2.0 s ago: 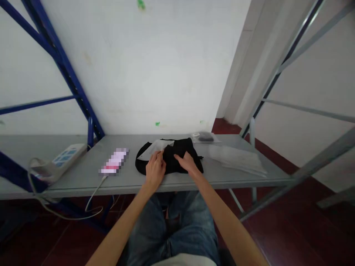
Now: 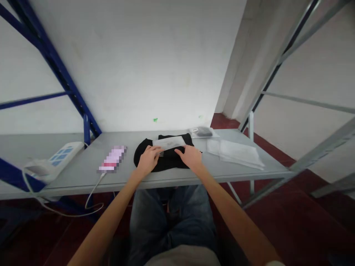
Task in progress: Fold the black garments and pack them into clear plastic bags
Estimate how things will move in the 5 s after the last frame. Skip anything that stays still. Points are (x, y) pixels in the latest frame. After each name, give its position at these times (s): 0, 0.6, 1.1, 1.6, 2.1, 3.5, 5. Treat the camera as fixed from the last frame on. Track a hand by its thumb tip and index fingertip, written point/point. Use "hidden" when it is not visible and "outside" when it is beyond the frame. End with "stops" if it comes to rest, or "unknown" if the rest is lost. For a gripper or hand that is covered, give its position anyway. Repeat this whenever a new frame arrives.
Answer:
left hand: (158, 154)/(165, 150) (162, 154)/(167, 150) (167, 158)/(168, 149) (162, 150)/(165, 149) (165, 150)/(169, 147) (150, 149)/(153, 150) (165, 167)/(166, 156)
right hand: (176, 149)/(183, 151) (180, 154)/(182, 143) (177, 153)/(180, 149) (175, 150)/(177, 148) (177, 149)/(173, 148) (154, 153)/(153, 151) (179, 165)/(180, 154)

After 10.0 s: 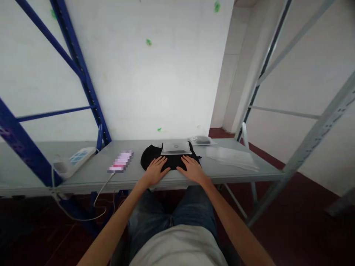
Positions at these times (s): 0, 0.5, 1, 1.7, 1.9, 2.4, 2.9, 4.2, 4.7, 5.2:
clear plastic bag: (176, 147) (176, 147) (176, 147) (176, 146) (175, 147) (175, 147) (176, 143) (202, 137) stops
left hand: (170, 168)/(168, 159) (170, 168)/(168, 159) (170, 168)/(169, 159) (170, 168)/(168, 159) (170, 168)/(168, 159) (170, 168)/(169, 159) (170, 168)/(169, 159) (164, 152)/(164, 151) (165, 144)/(165, 143) (163, 145)/(165, 142)
right hand: (178, 167)/(181, 158) (178, 167)/(181, 158) (178, 167)/(181, 157) (175, 156)/(174, 148) (174, 155)/(172, 148) (177, 154)/(171, 146) (177, 147)/(174, 144) (193, 144)/(190, 140) (189, 144)/(186, 143) (192, 148)/(190, 148)

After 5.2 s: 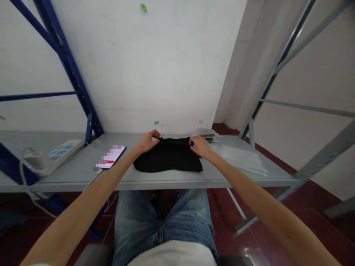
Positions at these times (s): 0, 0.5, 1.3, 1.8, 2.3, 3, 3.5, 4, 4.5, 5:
black garment: (174, 145) (168, 147) (168, 150) (168, 162) (167, 151) (169, 150) (171, 149) (180, 151) (170, 151) (177, 152)
left hand: (158, 141)/(160, 138) (146, 143)/(144, 142) (151, 158)/(154, 152) (138, 168)/(141, 167) (142, 144)/(141, 146) (141, 143)/(137, 145) (156, 133)/(154, 133) (181, 147)/(178, 143) (143, 153)/(141, 149) (163, 156)/(154, 148)
right hand: (191, 146)/(189, 145) (185, 152)/(182, 149) (187, 157)/(185, 157) (200, 168)/(198, 168) (193, 141)/(193, 142) (145, 155)/(152, 145) (158, 154)/(164, 143) (188, 139)/(188, 132) (149, 149)/(153, 145) (158, 142)/(158, 139)

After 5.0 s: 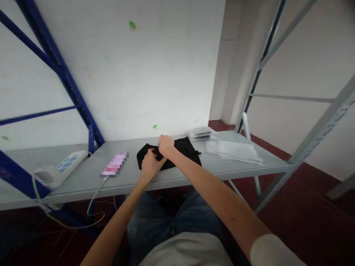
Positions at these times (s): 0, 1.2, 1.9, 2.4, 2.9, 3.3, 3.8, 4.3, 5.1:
clear plastic bag: hidden hidden (236, 150) (231, 149) (176, 153) (171, 153) (161, 158) (172, 149) (171, 152)
left hand: (165, 157)/(155, 150) (168, 161)/(174, 157) (170, 161)/(174, 156) (157, 162)/(161, 157) (167, 163)/(168, 161) (157, 159)/(160, 156) (172, 163)/(173, 163) (154, 155)/(154, 157) (161, 163)/(162, 163)
right hand: (159, 144)/(158, 141) (174, 153)/(174, 148) (194, 148)/(194, 140) (234, 153)/(233, 153) (174, 161)/(168, 159) (190, 155)/(183, 155) (177, 161)/(171, 161) (192, 147)/(188, 148) (191, 147)/(184, 145)

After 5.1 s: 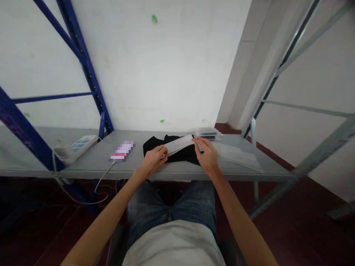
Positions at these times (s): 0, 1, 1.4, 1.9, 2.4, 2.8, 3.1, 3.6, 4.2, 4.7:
black garment: (184, 151) (184, 151) (184, 151) (181, 148) (180, 147) (181, 147) (180, 144) (181, 147) (178, 151) (179, 154)
clear plastic bag: (178, 145) (171, 139) (166, 142) (162, 145) (161, 144) (162, 144) (161, 144) (161, 145) stops
left hand: (166, 155)/(167, 155) (168, 153)/(172, 147) (160, 151)/(164, 142) (162, 151)/(164, 142) (163, 151)/(165, 142) (162, 150)/(164, 141) (161, 150)/(162, 140) (163, 153)/(165, 142) (165, 154)/(168, 145) (165, 155)/(169, 152)
right hand: (197, 144)/(191, 141) (170, 152)/(173, 146) (185, 147)/(182, 146) (182, 147)/(190, 149) (180, 146)/(185, 145) (180, 145)/(184, 146) (184, 143)/(186, 143) (187, 143)/(190, 142) (184, 150)/(183, 146) (189, 154)/(185, 146)

